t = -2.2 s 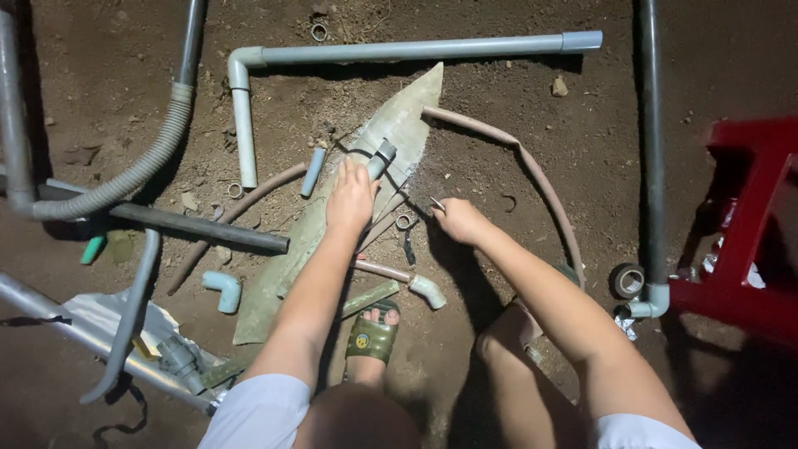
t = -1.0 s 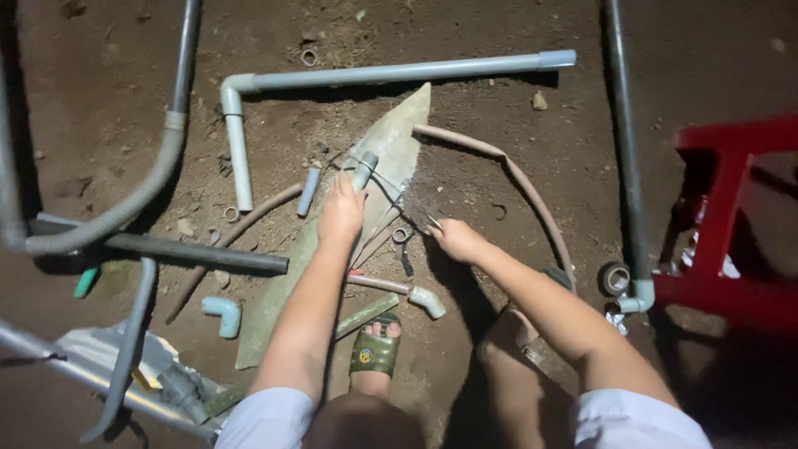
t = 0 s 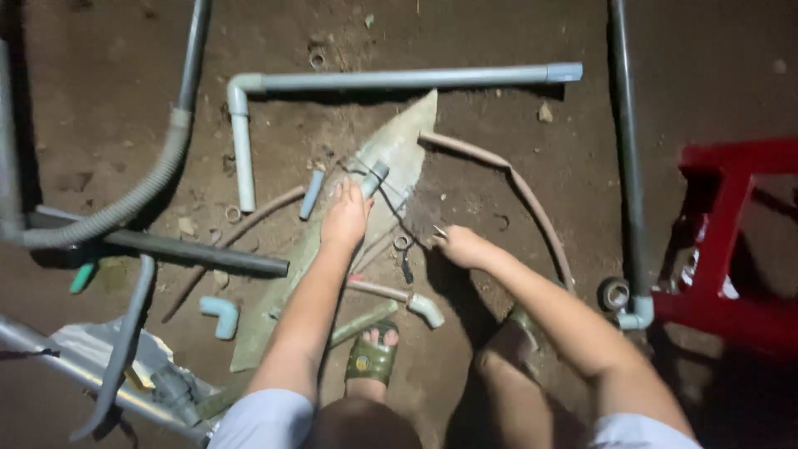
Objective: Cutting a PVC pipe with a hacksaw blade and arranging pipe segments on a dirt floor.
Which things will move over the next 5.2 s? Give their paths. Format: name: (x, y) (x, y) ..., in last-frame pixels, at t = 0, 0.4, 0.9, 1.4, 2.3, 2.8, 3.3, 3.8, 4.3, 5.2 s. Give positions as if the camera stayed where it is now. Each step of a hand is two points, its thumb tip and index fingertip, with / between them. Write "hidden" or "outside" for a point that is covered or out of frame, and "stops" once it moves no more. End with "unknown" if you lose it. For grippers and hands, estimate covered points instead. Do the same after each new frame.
hacksaw blade: (399, 196) (407, 206) (379, 180) (404, 197) (376, 174) (386, 181) (391, 189) (419, 210) (422, 216) (434, 217)
right hand: (439, 240)/(444, 249) (451, 254)/(455, 262) (420, 217)/(424, 227) (450, 239)/(459, 249) (418, 222)/(419, 230) (425, 229)/(431, 240) (429, 232)/(437, 241) (452, 259)/(462, 269) (467, 271)/(473, 280) (480, 264)/(487, 273)

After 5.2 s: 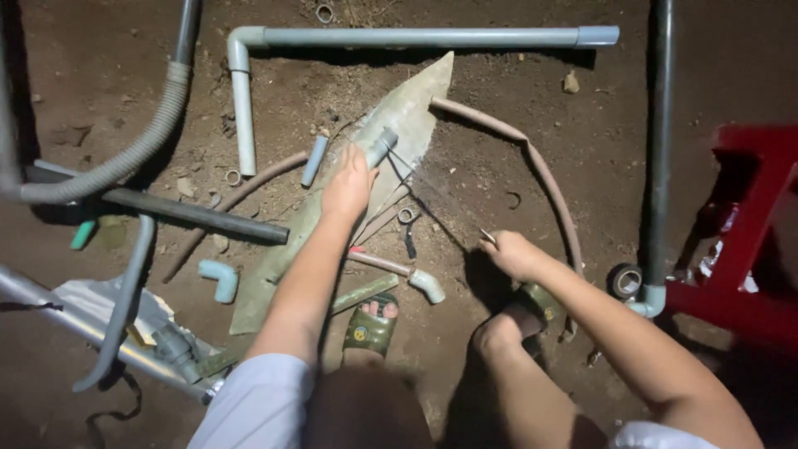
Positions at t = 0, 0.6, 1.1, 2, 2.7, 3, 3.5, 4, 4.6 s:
hacksaw blade: (440, 193) (451, 205) (440, 204) (449, 191) (461, 158) (441, 105) (365, 110) (372, 133) (386, 147)
left hand: (376, 171)/(355, 148) (377, 177)/(359, 152) (377, 177)/(361, 142) (364, 182)/(359, 148) (389, 184)/(371, 166) (370, 167)/(352, 143) (377, 172)/(357, 145) stops
right hand: (484, 245)/(490, 255) (498, 259)/(503, 277) (488, 265)/(497, 278) (508, 255)/(511, 260) (501, 232)/(501, 236) (458, 194)/(459, 206) (404, 174)/(408, 189) (405, 178)/(412, 192) (416, 195)/(426, 207)

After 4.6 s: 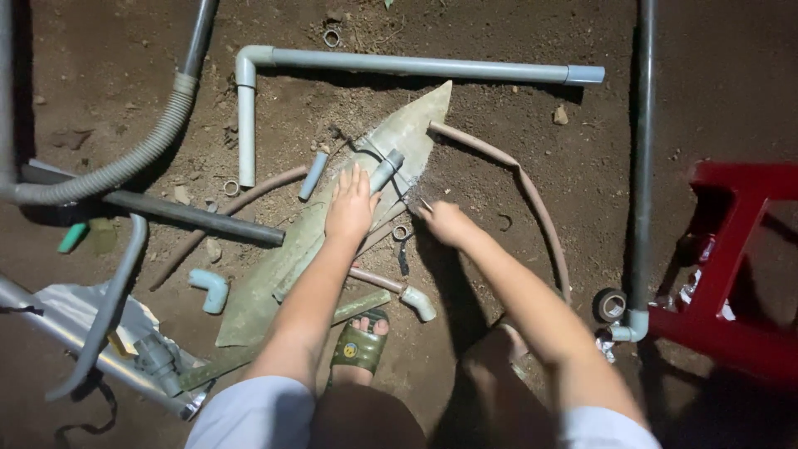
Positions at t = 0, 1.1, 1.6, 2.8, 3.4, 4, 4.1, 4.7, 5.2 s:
hacksaw blade: (391, 167) (429, 207) (380, 152) (435, 199) (434, 200) (406, 175) (433, 194) (410, 177) (377, 144)
right hand: (419, 214)/(429, 227) (464, 253)/(469, 261) (413, 200)/(419, 209) (481, 255)/(488, 265) (477, 251)/(485, 262) (442, 219)/(454, 230) (474, 246)/(485, 257) (440, 222)/(455, 238) (406, 191)/(418, 205)

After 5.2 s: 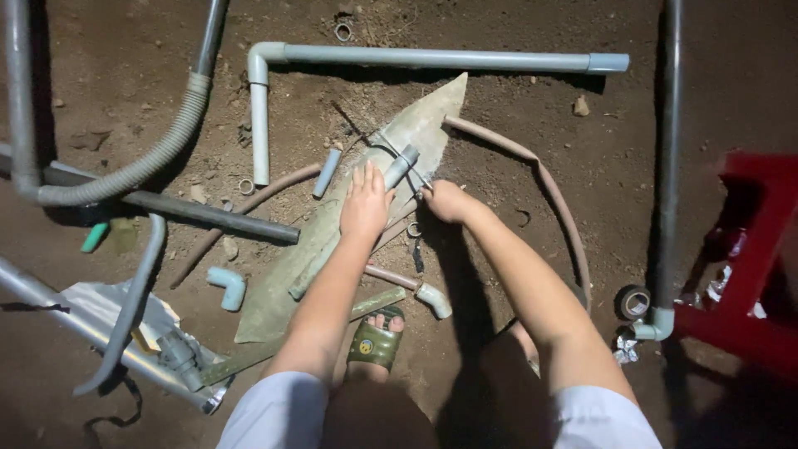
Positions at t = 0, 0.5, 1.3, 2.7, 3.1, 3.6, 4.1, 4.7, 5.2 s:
hacksaw blade: (389, 146) (434, 187) (409, 162) (433, 183) (431, 185) (397, 147) (405, 156) (410, 163) (440, 196)
right hand: (419, 193)/(431, 207) (476, 235)/(488, 248) (443, 213)/(456, 225) (471, 240)/(486, 254) (465, 232)/(474, 246) (426, 196)/(437, 211) (430, 203)/(438, 216) (444, 215)/(452, 226) (474, 251)/(484, 263)

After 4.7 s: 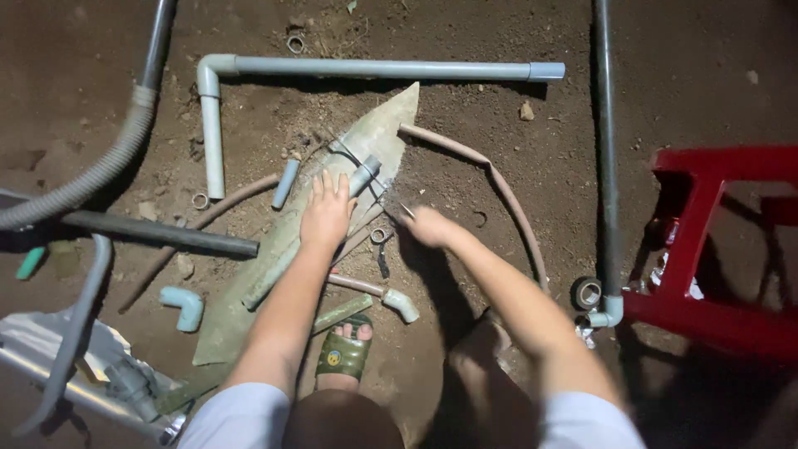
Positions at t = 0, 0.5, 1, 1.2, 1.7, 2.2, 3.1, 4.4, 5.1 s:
hacksaw blade: (368, 172) (400, 204) (409, 216) (399, 201) (420, 221) (370, 169) (393, 190) (386, 182) (380, 184)
right hand: (403, 222)/(412, 233) (434, 257)/(445, 268) (445, 269)/(452, 280) (438, 253)/(445, 263) (458, 273)/(470, 288) (405, 224)/(415, 237) (432, 250)/(446, 261) (416, 237)/(434, 252) (407, 230)/(418, 243)

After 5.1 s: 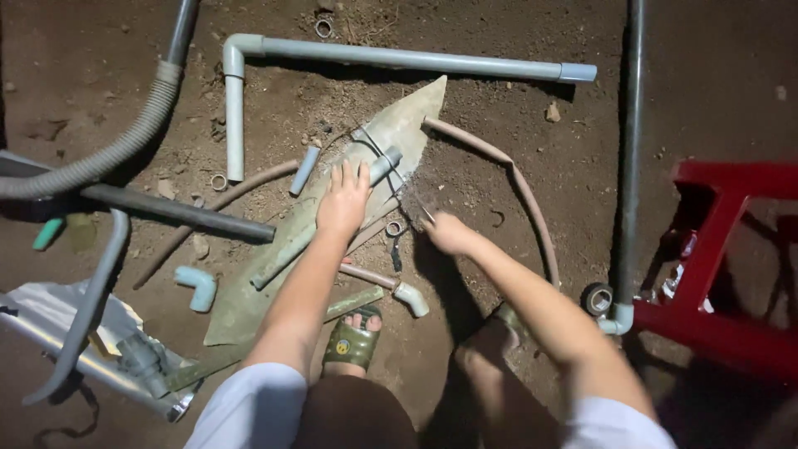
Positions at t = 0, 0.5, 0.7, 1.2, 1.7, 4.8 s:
hacksaw blade: (397, 175) (416, 196) (378, 153) (398, 174) (455, 238) (486, 180)
short straight grey PVC pipe with socket end: (327, 220) (328, 217) (329, 221) (326, 218) (328, 217) (248, 196)
left hand: (371, 187)/(363, 160) (372, 186)/(363, 160) (370, 186)/(359, 160) (371, 186)/(362, 160) (369, 182)/(356, 157) (307, 154)/(301, 135)
right hand: (421, 223)/(432, 236) (451, 253)/(464, 266) (407, 200)/(417, 214) (426, 224)/(439, 237) (485, 286)/(498, 303) unknown

